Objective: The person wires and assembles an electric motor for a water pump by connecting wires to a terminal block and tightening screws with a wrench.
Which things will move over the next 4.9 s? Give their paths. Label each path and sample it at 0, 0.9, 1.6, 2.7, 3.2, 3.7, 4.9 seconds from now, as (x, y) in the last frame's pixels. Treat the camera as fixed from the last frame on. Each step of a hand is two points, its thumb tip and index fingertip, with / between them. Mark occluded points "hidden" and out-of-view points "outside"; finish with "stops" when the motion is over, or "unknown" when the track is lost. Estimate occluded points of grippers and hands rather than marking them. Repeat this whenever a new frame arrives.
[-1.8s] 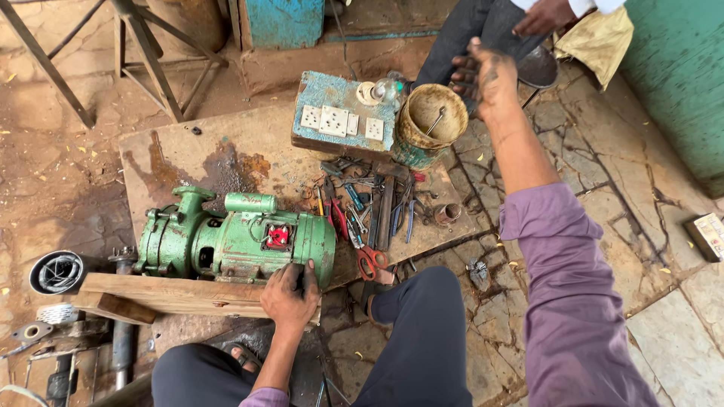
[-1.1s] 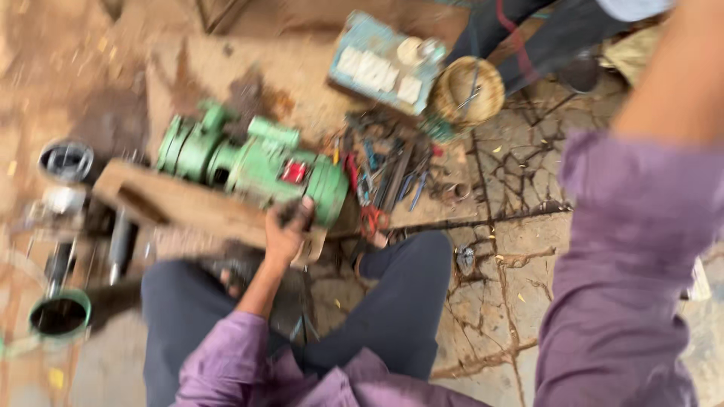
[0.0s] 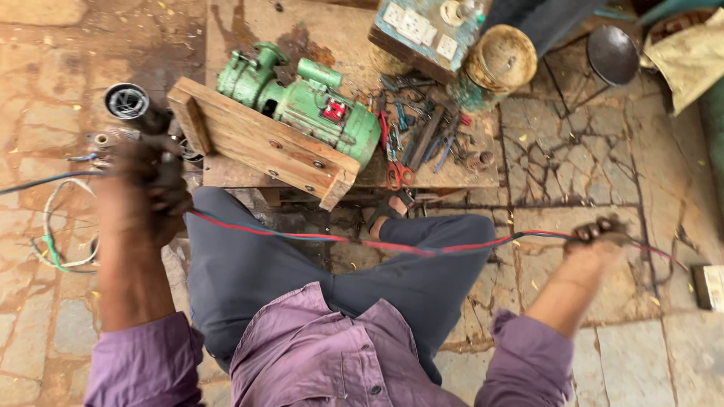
red and blue twisted test wire: (368, 243) (380, 297) (351, 216) (366, 210) (376, 221) (372, 218) (379, 210)
left hand: (132, 131)/(166, 157) (216, 197)/(243, 194) (164, 164)/(213, 169) (249, 151)/(248, 155) (244, 148)/(249, 142) (238, 143)/(237, 137) (279, 146)/(272, 140)
right hand: (631, 213)/(615, 218) (572, 151)/(572, 143) (469, 70)/(475, 70) (470, 56)/(467, 60) (484, 68)/(477, 74) (487, 74)/(477, 81) (478, 92)/(477, 90)

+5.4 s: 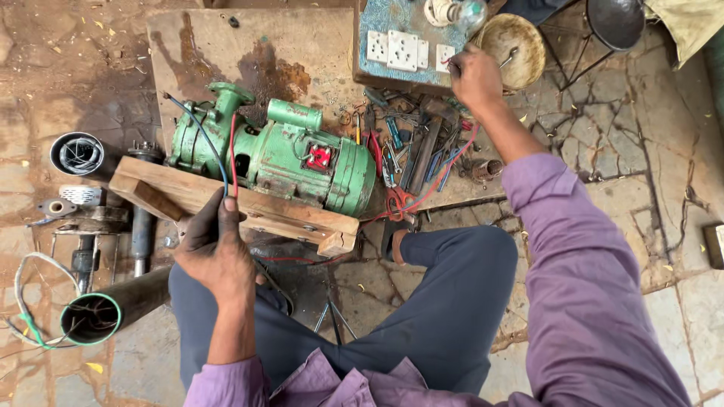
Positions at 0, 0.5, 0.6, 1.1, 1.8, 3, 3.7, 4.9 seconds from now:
red and blue twisted test wire: (362, 232) (418, 181) (401, 205) (370, 255) (372, 254) (361, 253) (358, 245) (358, 244)
left hand: (229, 201)/(219, 191) (267, 205)/(259, 191) (295, 205)/(288, 192) (242, 220)/(244, 210) (251, 218)/(253, 208) (248, 211)/(250, 206) stops
right hand: (453, 73)/(452, 67) (363, 186)/(374, 174) (326, 206)/(321, 196) (384, 179)/(376, 176) (372, 177)/(369, 174) (356, 173)/(356, 174) (351, 165)/(353, 168) (349, 178)/(350, 180)

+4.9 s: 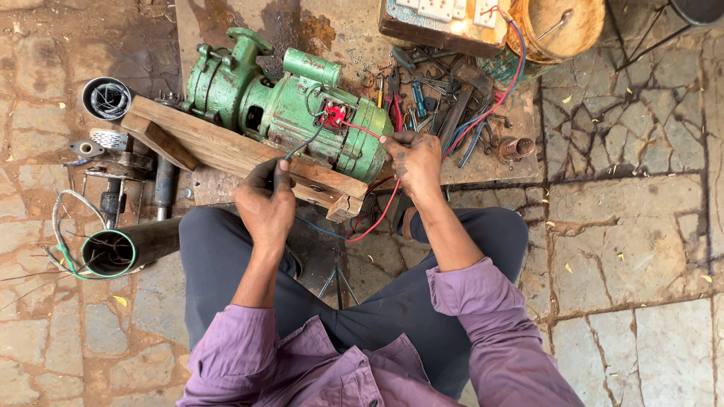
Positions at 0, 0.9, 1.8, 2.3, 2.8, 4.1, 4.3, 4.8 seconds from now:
red and blue twisted test wire: (387, 208) (412, 173) (420, 183) (403, 185) (390, 167) (390, 187) (389, 185) (404, 181)
left hand: (284, 162)/(284, 161) (326, 183)/(328, 167) (304, 184)/(309, 189) (288, 179)/(292, 180) (284, 182)/(284, 189) (321, 168)/(322, 170) (316, 163)/(317, 165) (314, 160)/(312, 160)
right hand: (383, 140)/(384, 142) (354, 185)/(352, 168) (486, 76)/(506, 85) (496, 22)/(513, 27) (483, 20)/(497, 13) outside (489, 0)/outside (480, 3)/(484, 0)

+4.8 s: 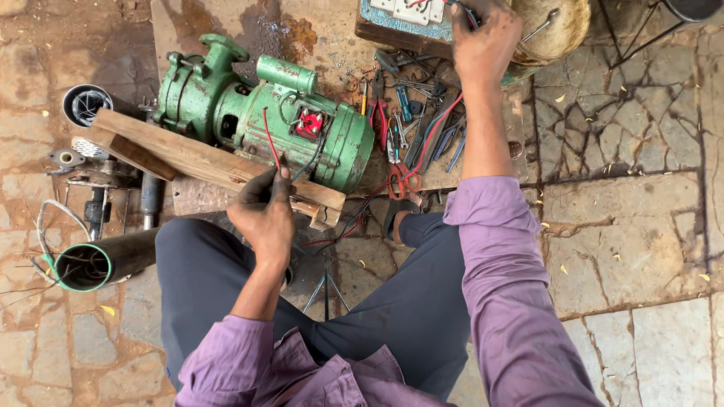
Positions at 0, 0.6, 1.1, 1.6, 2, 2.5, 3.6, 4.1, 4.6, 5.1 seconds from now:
left hand: (282, 171)/(282, 171) (285, 169)/(282, 167) (283, 166)/(277, 158) (284, 172)/(277, 163) (285, 170)/(278, 161) (285, 171)/(280, 164) (284, 172)/(279, 165) (283, 175)/(278, 169) (283, 174)/(278, 169) (266, 180)/(262, 170)
right hand: (457, 5)/(461, 3) (459, 1)/(462, 7) outside/(467, 1) (451, 2)/(458, 3) outside (443, 5)/(461, 1) (443, 8)/(453, 3) (444, 9)/(456, 1) (445, 8)/(456, 4) outside

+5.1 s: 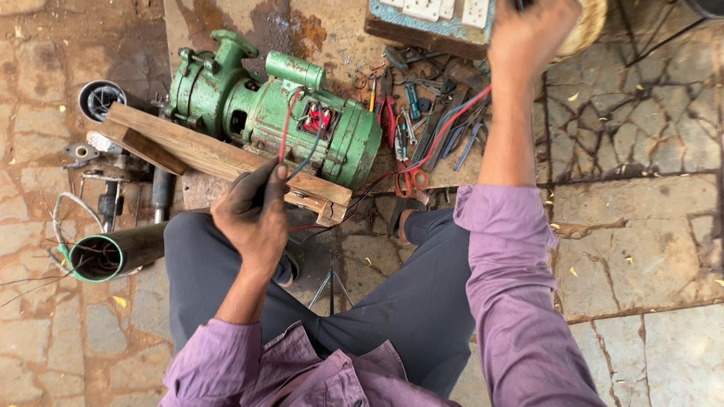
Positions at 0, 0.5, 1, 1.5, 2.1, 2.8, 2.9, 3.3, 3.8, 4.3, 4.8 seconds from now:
red and blue twisted test wire: (382, 177) (380, 221) (679, 291) hidden hidden hidden hidden hidden hidden hidden hidden
left hand: (279, 169)/(275, 159) (365, 244)/(368, 238) (296, 183)/(292, 158) (299, 163)/(287, 149) (169, 221)/(165, 210) (193, 172)/(188, 157) (245, 132)/(233, 118) (299, 135)/(286, 124) (287, 101)/(270, 92) (293, 111)/(275, 90) (304, 123)/(287, 116)
right hand: outside (427, 221)/(396, 219) outside (510, 257)/(510, 256) (552, 192)/(545, 183) (373, 137)/(379, 133) (372, 141)/(378, 137) (372, 116)/(383, 109) (362, 112)/(368, 104) (395, 126)/(402, 116) (348, 135)/(347, 125)

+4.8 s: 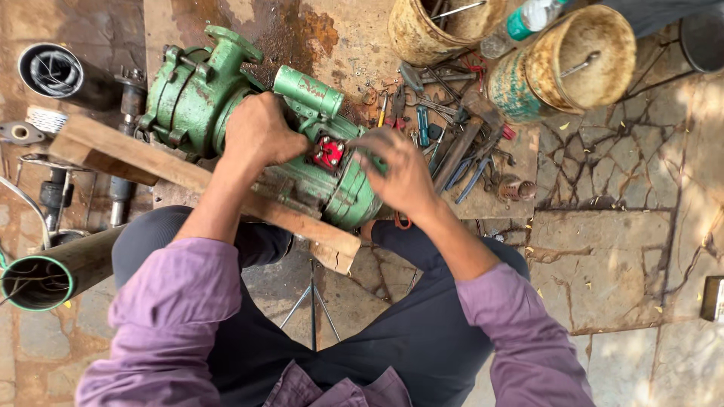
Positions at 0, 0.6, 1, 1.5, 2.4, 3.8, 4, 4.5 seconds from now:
left hand: (297, 137)/(276, 128) (328, 132)/(314, 116) (320, 123)/(311, 118) (314, 117)/(308, 95) (295, 80)/(288, 63) (223, 139)/(219, 137) (209, 160)/(203, 156) (219, 160)/(212, 158)
right hand: (355, 157)/(353, 145) (343, 170)/(343, 147) (344, 168)/(347, 154) (352, 156)/(350, 144) (390, 95)/(392, 90) (429, 151)/(432, 137) (414, 168)/(422, 155) (390, 145)/(413, 133)

